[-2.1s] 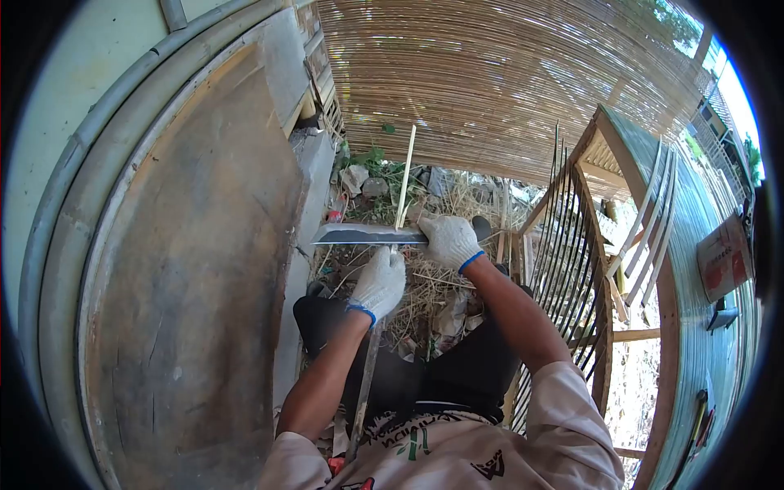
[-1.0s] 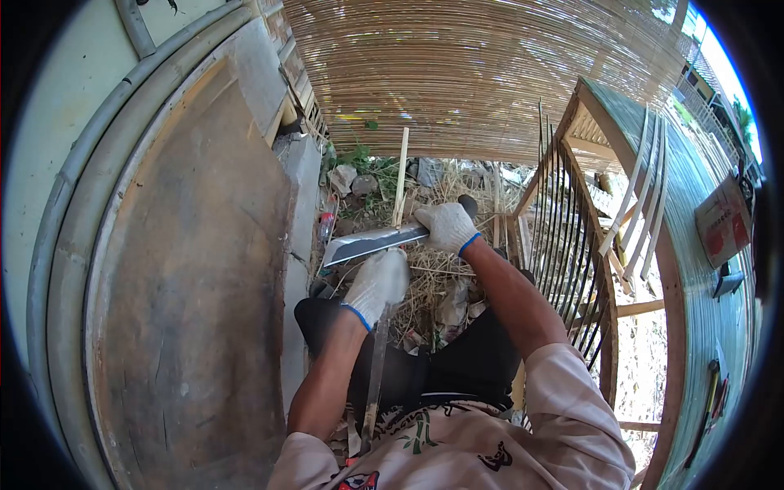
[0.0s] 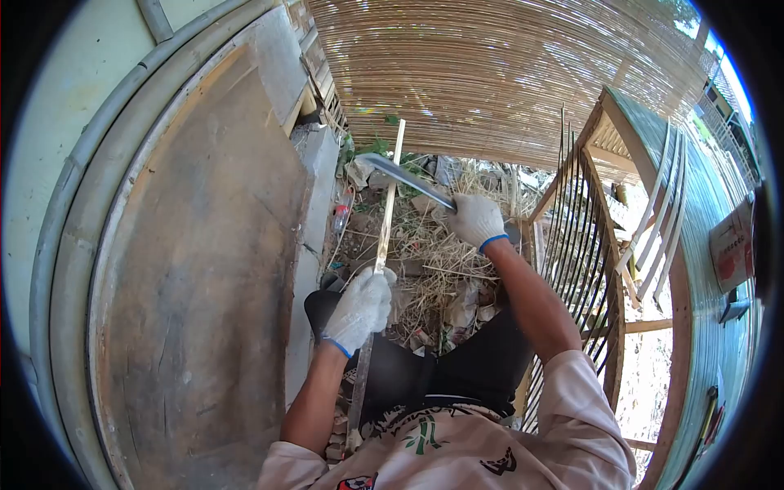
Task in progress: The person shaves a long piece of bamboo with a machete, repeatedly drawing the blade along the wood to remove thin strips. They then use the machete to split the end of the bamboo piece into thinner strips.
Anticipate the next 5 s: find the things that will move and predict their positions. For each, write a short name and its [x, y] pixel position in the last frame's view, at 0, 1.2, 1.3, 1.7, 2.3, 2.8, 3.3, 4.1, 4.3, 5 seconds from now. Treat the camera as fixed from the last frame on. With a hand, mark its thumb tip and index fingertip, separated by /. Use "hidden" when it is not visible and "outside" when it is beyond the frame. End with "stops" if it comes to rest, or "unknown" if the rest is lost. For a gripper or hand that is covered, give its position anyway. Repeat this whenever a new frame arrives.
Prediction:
machete with dark handle: [429, 191] [399, 217] [387, 232] [420, 179] [387, 246] [468, 143] [385, 247] [456, 160] [397, 253] [438, 173]
long bamboo strip: [379, 272] [393, 246] [395, 247] [380, 257] [391, 248] [386, 261] [394, 248] [388, 257] [392, 250] [384, 265]
left hand: [385, 278]/[395, 278] [389, 250]/[400, 256] [395, 250]/[405, 257] [380, 269]/[392, 258] [394, 267]/[400, 267] [389, 280]/[390, 273] [398, 271]/[391, 259] [391, 278]/[393, 271] [396, 270]/[403, 267] [389, 285]/[395, 268]
right hand: [449, 210]/[456, 209] [438, 235]/[444, 224] [426, 241]/[432, 228] [448, 196]/[454, 188] [429, 246]/[431, 230] [475, 176]/[485, 180] [431, 251]/[432, 232] [472, 200]/[481, 201] [433, 256]/[438, 242] [470, 198]/[479, 197]

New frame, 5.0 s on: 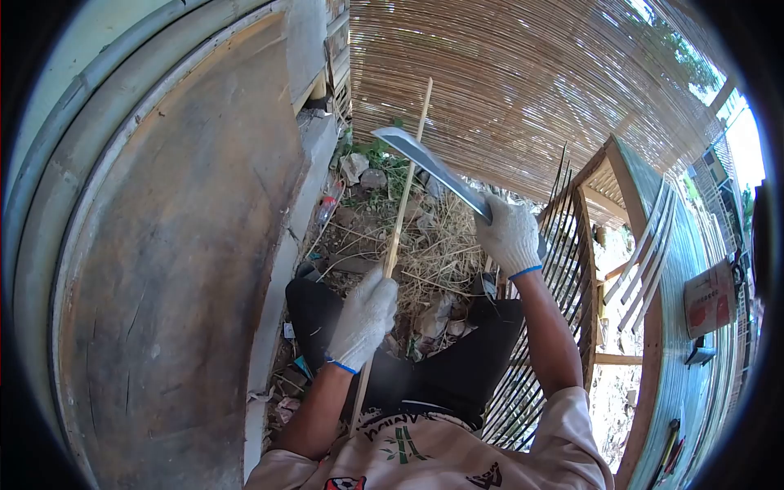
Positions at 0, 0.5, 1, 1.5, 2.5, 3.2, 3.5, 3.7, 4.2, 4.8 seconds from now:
machete with dark handle: [453, 183] [447, 184] [398, 255] [412, 249] [465, 197] [407, 257] [406, 253] [417, 239] [465, 204] [472, 257]
long bamboo strip: [390, 262] [388, 279] [394, 264] [392, 267] [392, 307] [381, 296] [381, 296] [381, 300] [385, 330] [312, 196]
left hand: [393, 283]/[400, 268] [386, 293]/[388, 275] [399, 280]/[400, 274] [396, 277]/[398, 277] [392, 321]/[392, 318] [381, 312]/[375, 303] [381, 308]/[376, 300] [382, 311]/[376, 303] [381, 348]/[377, 339] [317, 208]/[318, 204]
right hand: [479, 213]/[488, 214] [473, 207]/[480, 205] [433, 266]/[437, 253] [447, 260]/[453, 250] [487, 208]/[489, 207] [435, 267]/[439, 263] [433, 258]/[437, 255] [439, 245]/[443, 245] [480, 214]/[482, 217] [465, 260]/[453, 279]

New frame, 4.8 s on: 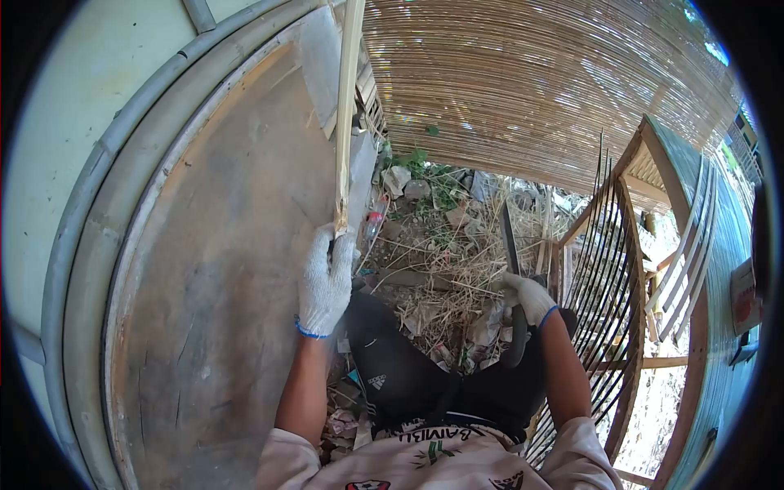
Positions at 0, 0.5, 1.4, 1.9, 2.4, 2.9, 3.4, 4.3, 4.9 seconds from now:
machete with dark handle: [513, 267] [482, 290] [482, 249] [495, 213] [438, 290] [489, 271] [446, 305] [478, 268] [518, 232]
long bamboo strip: [341, 227] [347, 208] [425, 287] [451, 281] [437, 280] [447, 330] [450, 300] [454, 327] [438, 357]
left hand: [346, 238]/[348, 233] [359, 211]/[358, 205] [427, 341]/[433, 333] [422, 331]/[434, 337] [428, 301]/[431, 301] [438, 343]/[447, 351] [446, 314]/[451, 327] [449, 339]/[447, 352] [414, 398]/[402, 409]
right hand: [506, 271]/[496, 290] [474, 297]/[460, 310] [459, 248]/[459, 257] [479, 232]/[479, 244] [461, 299]/[464, 292] [505, 279]/[509, 276] [467, 315]/[473, 309] [492, 287]/[498, 287] [535, 244]/[537, 242]

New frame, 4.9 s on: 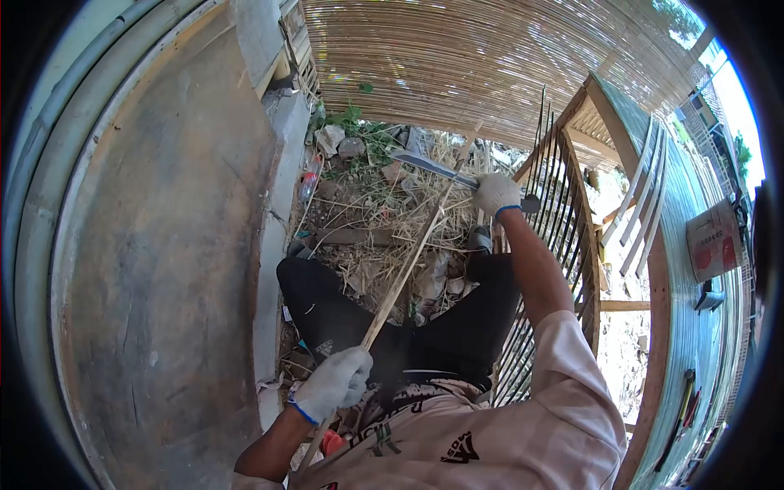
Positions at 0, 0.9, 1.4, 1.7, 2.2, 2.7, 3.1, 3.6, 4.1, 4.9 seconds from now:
machete with dark handle: [458, 178] [467, 156] [366, 205] [409, 169] [388, 159] [339, 237] [381, 234] [405, 202] [367, 271] [468, 147]
long bamboo strip: [387, 306] [350, 223] [338, 206] [307, 188] [328, 160] [345, 223] [363, 255] [370, 277] [369, 268] [379, 302]
left hand: [368, 354]/[358, 367] [347, 245]/[358, 250] [334, 216]/[343, 218] [305, 190]/[305, 199] [323, 175]/[333, 178] [338, 239]/[347, 255] [352, 273]/[363, 284] [352, 310]/[362, 318] [358, 288]/[367, 295] [333, 370]/[342, 377]
right hand: [476, 189]/[479, 188] [453, 166]/[463, 173] [379, 218]/[383, 194] [415, 186]/[429, 174] [405, 181]/[407, 149] [360, 250]/[351, 220] [402, 251]/[392, 221] [418, 221]/[417, 195] [387, 288]/[376, 254] [474, 161]/[487, 140]

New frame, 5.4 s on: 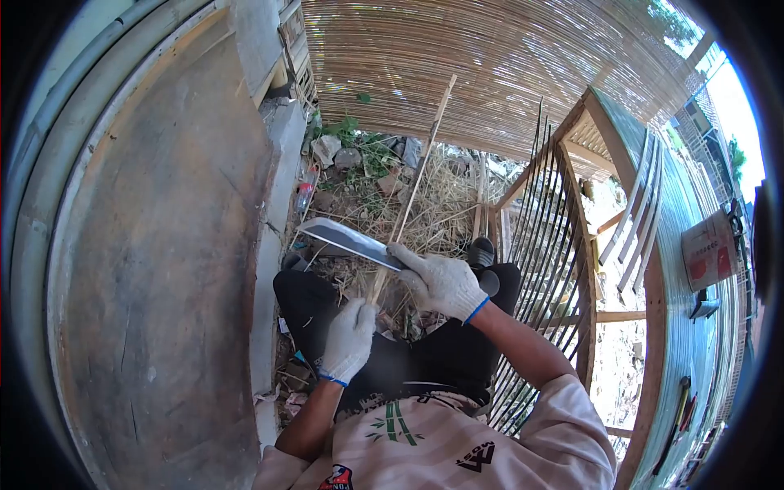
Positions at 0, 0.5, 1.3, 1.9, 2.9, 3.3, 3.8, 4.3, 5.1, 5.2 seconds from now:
machete with dark handle: [387, 256] [371, 286] [404, 227] [389, 232] [357, 310] [381, 261] [379, 241] [366, 243] [356, 257] [353, 255]
long bamboo strip: [381, 274] [381, 271] [376, 286] [362, 292] [357, 289] [362, 307] [352, 309] [340, 317] [311, 293] [312, 279]
left hand: [370, 306]/[375, 314] [371, 301]/[375, 311] [359, 331]/[365, 337] [346, 332]/[353, 339] [352, 320]/[351, 316] [355, 337]/[353, 333] [342, 345]/[341, 340] [333, 353]/[334, 348] [299, 309]/[289, 308] [294, 296]/[287, 295]
right hand: [403, 283]/[393, 249] [397, 294]/[388, 262] [418, 242]/[411, 214] [400, 245]/[394, 219] [370, 323]/[357, 293] [394, 274]/[386, 247] [392, 251]/[382, 225] [379, 253]/[370, 218] [367, 266]/[372, 249] [364, 265]/[370, 250]

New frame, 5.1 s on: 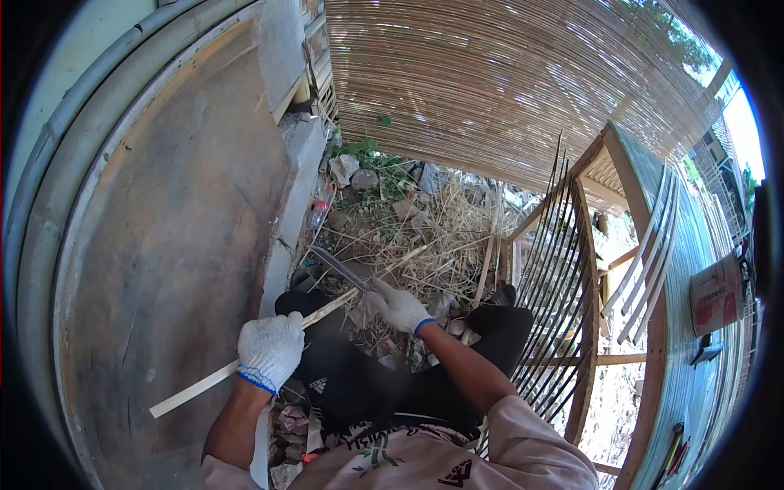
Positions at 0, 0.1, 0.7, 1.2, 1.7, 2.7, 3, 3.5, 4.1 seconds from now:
machete with dark handle: [361, 284] [358, 283] [378, 255] [384, 255] [396, 274] [381, 254] [369, 261] [393, 259] [393, 276]
long bamboo strip: [312, 318] [314, 306] [337, 209] [362, 193] [386, 206] [396, 231] [391, 236] stops
left hand: [299, 333]/[290, 331] [296, 321]/[289, 319] [343, 222]/[340, 215] [320, 168]/[344, 195] [344, 179]/[365, 215] [339, 215]/[370, 240] [326, 230]/[362, 245] [326, 225]/[358, 243] [334, 228]/[363, 246]
right hand: [371, 295]/[379, 277] [368, 294]/[376, 278] [385, 258]/[384, 256] [390, 258]/[388, 256] [401, 291]/[400, 296] [407, 289]/[398, 299] [392, 299]/[388, 303] [409, 289]/[402, 304] [404, 296]/[398, 302]

